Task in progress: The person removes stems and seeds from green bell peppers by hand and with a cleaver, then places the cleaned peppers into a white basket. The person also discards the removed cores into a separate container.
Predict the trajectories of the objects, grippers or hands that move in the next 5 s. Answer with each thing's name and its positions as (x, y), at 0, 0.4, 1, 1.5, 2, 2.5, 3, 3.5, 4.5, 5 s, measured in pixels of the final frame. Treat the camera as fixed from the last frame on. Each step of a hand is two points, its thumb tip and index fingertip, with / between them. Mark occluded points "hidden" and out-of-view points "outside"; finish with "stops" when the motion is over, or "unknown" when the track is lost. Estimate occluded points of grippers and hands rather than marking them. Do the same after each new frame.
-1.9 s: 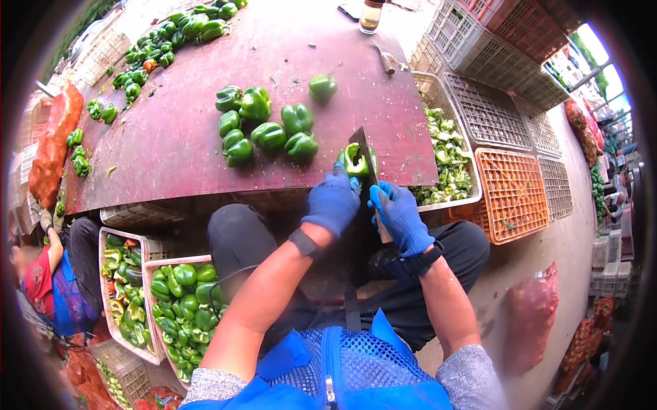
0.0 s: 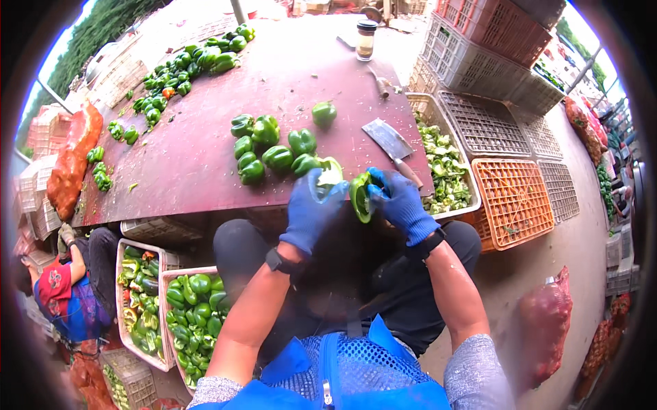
green pepper half: (360, 197) (329, 224) (325, 243) (327, 250) (325, 252) (321, 253) (313, 253) (307, 252) (319, 257) hidden
green pepper half: (328, 174) (328, 172) (328, 172) (328, 172) (328, 172) (328, 172) (332, 169) (336, 182) (326, 252) (328, 257)
left hand: (335, 186)/(318, 174) (324, 215)/(330, 210) (327, 244)/(325, 236) (320, 246)/(324, 237) (318, 248)/(324, 238) (314, 248)/(320, 240) (309, 247)/(312, 239) (301, 240)/(307, 237) (323, 255)/(322, 244) (337, 257)/(330, 251)
right hand: (370, 191)/(373, 173) (338, 238)/(355, 203) (337, 253)/(341, 239) (346, 243)/(345, 234) (416, 202)/(414, 199) (355, 177)/(361, 190) (345, 167)/(345, 178) (351, 179)/(348, 180) (336, 262)/(344, 237) (338, 263)/(340, 240)

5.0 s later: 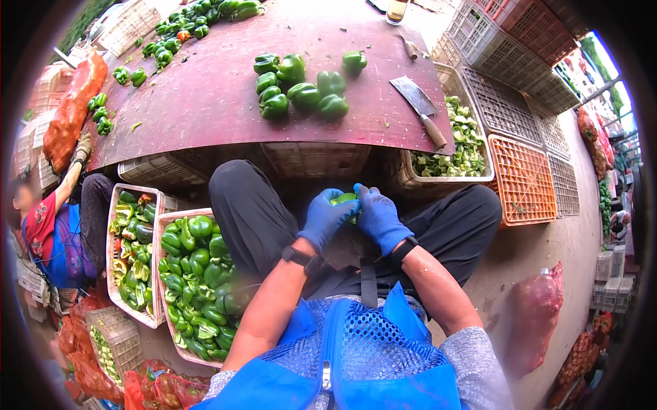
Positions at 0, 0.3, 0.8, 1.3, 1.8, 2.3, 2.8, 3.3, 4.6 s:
green pepper half: hidden hidden hidden (344, 211) (320, 214) (150, 299) (175, 318) (205, 362) hidden
green pepper half: (346, 202) (345, 201) (346, 200) (348, 197) (309, 194) (142, 290) (163, 309) hidden hidden
pepper core with stem: hidden hidden hidden (370, 198) (391, 177) (384, 177) (378, 175) (354, 170) (347, 181)
left hand: (355, 204)/(346, 198) (352, 201)/(346, 196) (350, 203)/(342, 194) (341, 196)/(341, 187) (304, 202)/(309, 185) (151, 291)/(138, 285) (170, 317)/(157, 309) (215, 362)/(193, 360) (177, 242)/(158, 233)
right hand: (354, 212)/(358, 188) (351, 210)/(358, 186) (351, 210)/(362, 193) (370, 190)/(365, 188) (401, 172)/(389, 168) (390, 172)/(380, 166) (384, 168)/(372, 164) (360, 181)/(347, 167) (349, 174)/(345, 171)

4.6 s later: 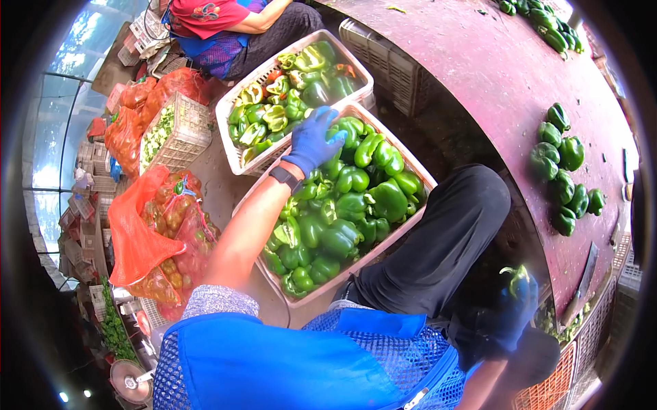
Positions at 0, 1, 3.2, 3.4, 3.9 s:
pepper core with stem: (517, 278) (514, 246) (513, 282) (514, 278) hidden
left hand: (344, 139)/(334, 113) (367, 135)/(348, 112) (516, 263)/(518, 274) (520, 263)/(518, 267) (596, 312)/(600, 276)
right hand: (526, 279)/(523, 268) (519, 245)/(517, 236) (513, 295)/(518, 282) (513, 290)/(517, 279) (523, 296)/(526, 289)

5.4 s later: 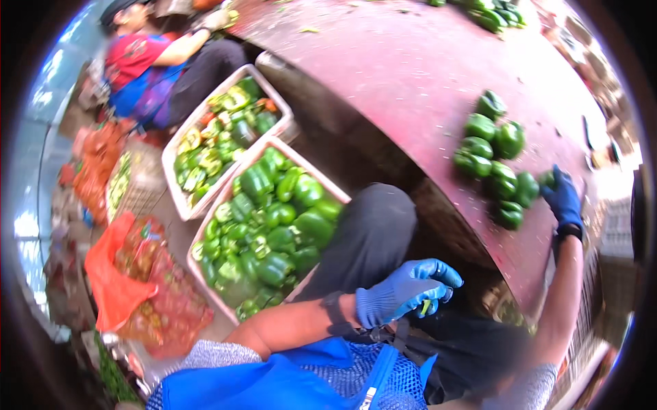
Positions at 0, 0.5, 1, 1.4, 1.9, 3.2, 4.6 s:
small green bell pepper: (547, 181) (551, 195) (490, 293) (445, 315) (429, 309) hidden (442, 318)
left hand: (443, 289)/(453, 283) (245, 198)/(248, 188) (434, 287)/(437, 230) (445, 299)/(451, 294) (421, 292)/(422, 297) (423, 297)/(436, 306) (433, 299)/(446, 301)
right hand: (547, 190)/(557, 164) (552, 198)/(558, 186) (502, 292)/(495, 265) (433, 320)/(471, 283) (408, 299)/(437, 275) (407, 300)/(425, 281) (453, 297)/(461, 280)

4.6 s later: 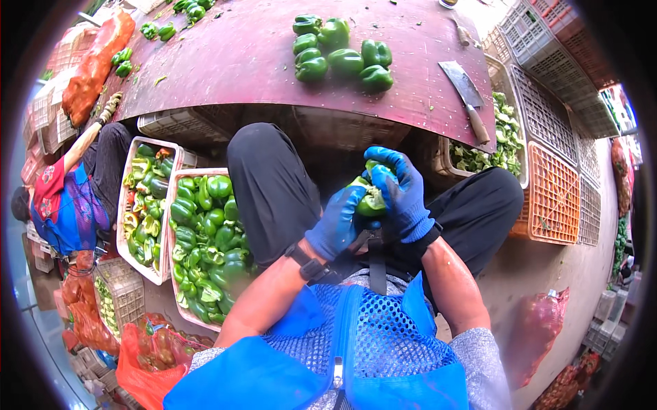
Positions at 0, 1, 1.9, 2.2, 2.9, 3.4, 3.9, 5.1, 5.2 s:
small green bell pepper: (372, 191) (369, 196) (373, 215) (363, 190) (363, 190) (371, 197) (375, 199) (172, 246) (174, 265)
left hand: (360, 186)/(377, 183) (368, 202)/(363, 178) (373, 224)/(371, 197) (361, 193)/(355, 186) (359, 193)/(353, 189) (366, 198)/(364, 192) (365, 203)/(363, 190) (173, 250)/(163, 239) (174, 268)/(164, 262)
right hand: (376, 172)/(374, 155) (386, 167)/(369, 185) (373, 185)/(360, 205) (375, 190)/(387, 167) (369, 197)/(376, 172) (379, 195)/(384, 167) (391, 184)/(387, 173) (448, 156)/(447, 150) (444, 154)/(443, 148)

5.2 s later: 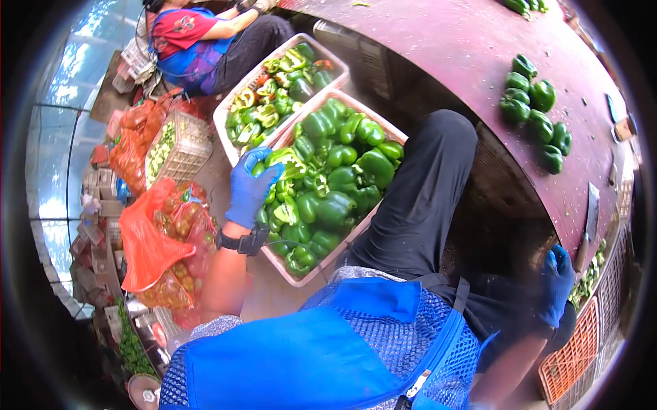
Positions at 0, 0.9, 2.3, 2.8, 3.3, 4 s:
left hand: (279, 167)/(272, 155) (327, 159)/(311, 137) (547, 210)/(562, 189) (550, 213)/(565, 192) stops
right hand: (549, 254)/(551, 248) (531, 250)/(539, 241) (564, 268)/(582, 278) (588, 209)/(598, 211) (570, 259)/(580, 254) (552, 271)/(558, 262)

